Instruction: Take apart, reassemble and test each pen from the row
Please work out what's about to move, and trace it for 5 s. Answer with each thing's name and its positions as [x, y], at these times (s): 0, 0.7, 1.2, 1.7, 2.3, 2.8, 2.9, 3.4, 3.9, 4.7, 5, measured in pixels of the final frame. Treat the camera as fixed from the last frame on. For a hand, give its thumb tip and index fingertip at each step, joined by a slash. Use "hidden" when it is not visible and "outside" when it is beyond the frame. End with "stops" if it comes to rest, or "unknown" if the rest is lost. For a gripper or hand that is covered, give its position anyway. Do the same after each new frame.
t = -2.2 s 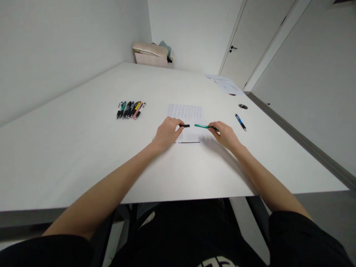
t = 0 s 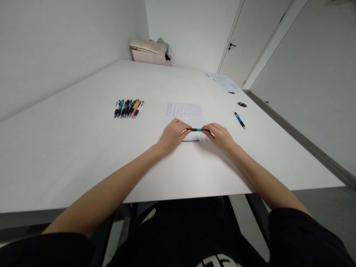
green pen barrel: [201, 130] [201, 131] [208, 126] [209, 125] [210, 125] [210, 124] [210, 124] [209, 125] [205, 128] stops
black rubber pen grip: [192, 130] [193, 131] [202, 125] [203, 124] [203, 124] [204, 123] [204, 123] [203, 124] [199, 127] stops
thin ink refill: [189, 141] [189, 141] [189, 141] [189, 140] [189, 138] [182, 123] [181, 123] [182, 123] [186, 126] [188, 127] [189, 128]
left hand: [190, 131]/[192, 129] [191, 132]/[193, 131] [186, 137]/[184, 140] [184, 139]/[184, 142] [184, 137]/[183, 140] [176, 123]/[176, 125] [175, 122]/[175, 124] [176, 123]/[176, 124] [181, 125]/[181, 127] [183, 129]/[187, 123] [180, 128]/[181, 126]
right hand: [204, 132]/[201, 132] [202, 133]/[200, 132] [211, 128]/[209, 127] [211, 127]/[209, 126] [212, 127]/[210, 126] [213, 127]/[211, 125] [213, 126]/[211, 125] [212, 128]/[209, 126] [208, 130]/[206, 129] stops

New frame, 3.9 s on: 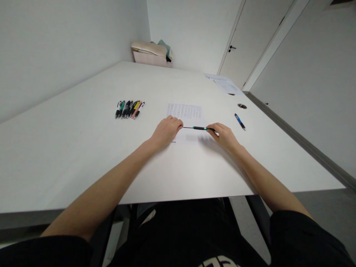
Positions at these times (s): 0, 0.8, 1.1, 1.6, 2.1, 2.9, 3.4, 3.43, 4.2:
small pen spring: [173, 142] [173, 142] [173, 142] [173, 142] [173, 142] [173, 142] [173, 142] [173, 142] [180, 131]
left hand: [181, 126]/[181, 128] [183, 130]/[187, 125] [181, 129]/[181, 128] [183, 131]/[184, 131] [185, 129]/[184, 131] [180, 128]/[181, 129] [171, 142]/[171, 142] [171, 142]/[171, 142] [178, 132]/[177, 132]

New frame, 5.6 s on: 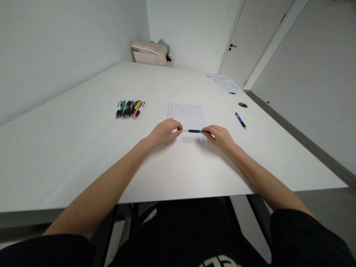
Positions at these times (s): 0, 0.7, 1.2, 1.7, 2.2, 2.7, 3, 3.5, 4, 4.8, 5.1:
silver pen tip cone: [164, 141] [164, 141] [164, 141] [164, 141] [164, 141] [164, 141] [164, 141] [164, 141] [165, 141] [167, 140] [174, 130]
left hand: [181, 131]/[180, 131] [183, 132]/[182, 132] [182, 131]/[185, 130] [184, 132]/[188, 130] [184, 133]/[189, 131] [185, 133]/[189, 131] [185, 134]/[189, 131] [175, 134]/[173, 133] [168, 142]/[167, 139] [165, 141]/[164, 143] [175, 132]/[174, 132]

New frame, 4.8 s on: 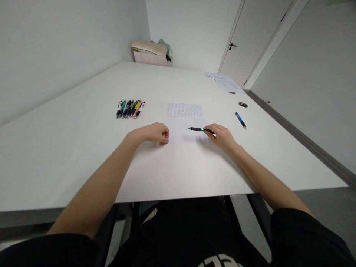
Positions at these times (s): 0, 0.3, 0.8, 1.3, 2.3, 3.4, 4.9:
silver pen tip cone: [167, 140] [175, 130] [184, 127] [186, 128] hidden hidden hidden
left hand: [165, 141]/[165, 142] [175, 132]/[174, 131] [186, 130]/[184, 127] [188, 130]/[186, 128] [189, 132]/[188, 130] stops

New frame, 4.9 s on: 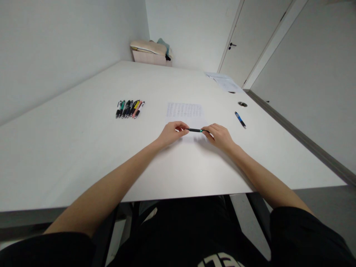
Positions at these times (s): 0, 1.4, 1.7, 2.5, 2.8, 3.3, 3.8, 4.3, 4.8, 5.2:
green pen barrel: [201, 131] [201, 130] [201, 131] [201, 131] [201, 131] [201, 131] [201, 131] [209, 119] [215, 120] [214, 122]
black rubber pen grip: [195, 130] [194, 130] [194, 130] [194, 131] [194, 130] [194, 131] [194, 130] [199, 124] [204, 123] [204, 124]
left hand: [189, 132]/[188, 130] [188, 127]/[187, 133] [188, 128]/[187, 133] [188, 129]/[186, 133] [188, 130]/[187, 131] [187, 130]/[187, 131] [188, 129]/[188, 130] [193, 126]/[193, 129] [191, 124]/[196, 128] [190, 125]/[196, 128]
right hand: [203, 133]/[202, 131] [203, 133]/[201, 131] [203, 133]/[201, 131] [203, 134]/[201, 131] [203, 133]/[201, 131] [202, 133]/[201, 131] [205, 132]/[202, 130] [236, 103]/[215, 111] [239, 107]/[227, 118] [234, 109]/[226, 120]

